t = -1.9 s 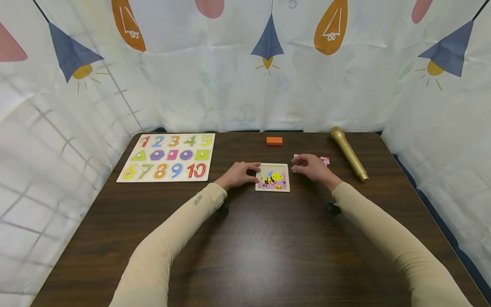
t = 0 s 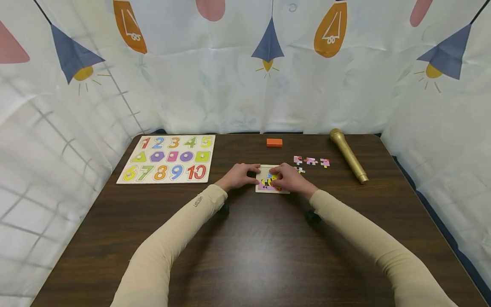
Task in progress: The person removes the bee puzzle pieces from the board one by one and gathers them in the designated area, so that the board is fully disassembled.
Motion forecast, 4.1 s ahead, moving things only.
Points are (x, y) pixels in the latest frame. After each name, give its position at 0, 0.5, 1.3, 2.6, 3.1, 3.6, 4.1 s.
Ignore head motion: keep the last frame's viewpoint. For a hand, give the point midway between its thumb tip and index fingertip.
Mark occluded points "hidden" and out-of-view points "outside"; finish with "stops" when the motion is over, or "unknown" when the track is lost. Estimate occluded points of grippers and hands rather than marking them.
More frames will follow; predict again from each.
jigsaw piece with bee stripes and blue wing: (272, 177) (272, 177) (272, 178) (273, 178) (273, 177) (277, 174) (302, 168)
right hand: (263, 179) (262, 180) (262, 180) (262, 180) (263, 179) (269, 176) (294, 169)

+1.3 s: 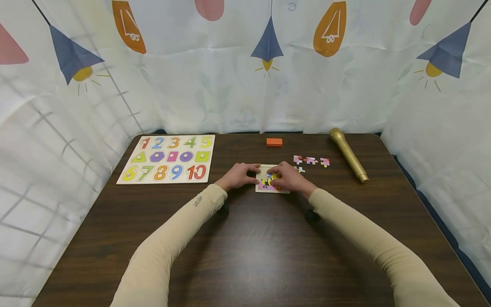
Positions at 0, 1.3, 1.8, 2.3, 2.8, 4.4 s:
jigsaw piece with bee stripes and blue wing: (272, 177) (273, 177) (273, 177) (277, 173) (302, 167) (311, 169)
right hand: (262, 180) (262, 180) (263, 179) (269, 176) (294, 169) (304, 172)

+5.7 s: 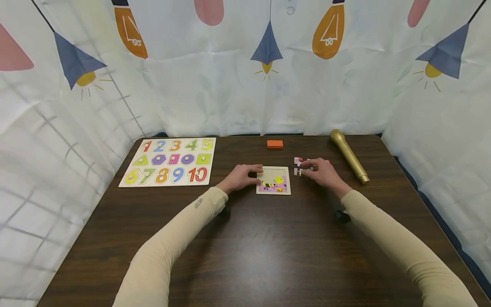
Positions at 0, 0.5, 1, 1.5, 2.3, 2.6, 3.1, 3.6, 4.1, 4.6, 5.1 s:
jigsaw piece with yellow bee face: (281, 180) (281, 180) (280, 181) (280, 181) (280, 180) (281, 180) (280, 181) (280, 180) (280, 180) (285, 176) (311, 171)
right hand: (296, 170) (273, 180) (271, 183) (271, 183) (270, 183) (271, 183) (271, 182) (271, 181) (271, 181) (277, 178) (303, 172)

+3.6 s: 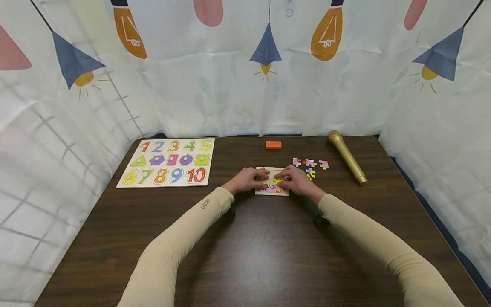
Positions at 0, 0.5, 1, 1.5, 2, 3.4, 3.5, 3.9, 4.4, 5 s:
jigsaw piece with yellow bee face: (278, 181) (278, 181) (284, 177) (310, 172) (324, 176) stops
right hand: (269, 182) (270, 182) (276, 178) (302, 173) (318, 177) (319, 177) (319, 177) (318, 177) (319, 176) (305, 167)

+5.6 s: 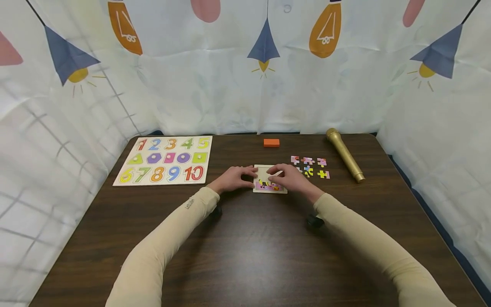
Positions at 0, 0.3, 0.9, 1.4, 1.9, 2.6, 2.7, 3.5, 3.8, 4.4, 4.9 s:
right hand: (261, 177) (254, 182) (252, 186) stops

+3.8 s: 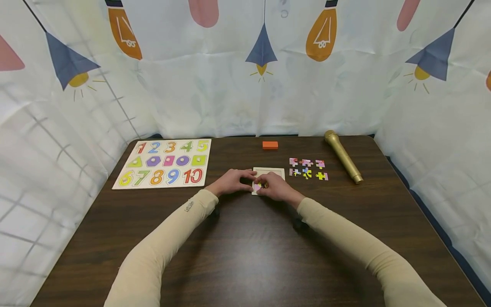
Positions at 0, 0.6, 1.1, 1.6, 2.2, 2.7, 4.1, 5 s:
pink corner jigsaw piece with bee tail: (257, 187) (256, 186) (256, 186) (258, 185) (291, 181) stops
right hand: (249, 190) (247, 189) (247, 189) (250, 187) (282, 181) (287, 185) (287, 186) (287, 181)

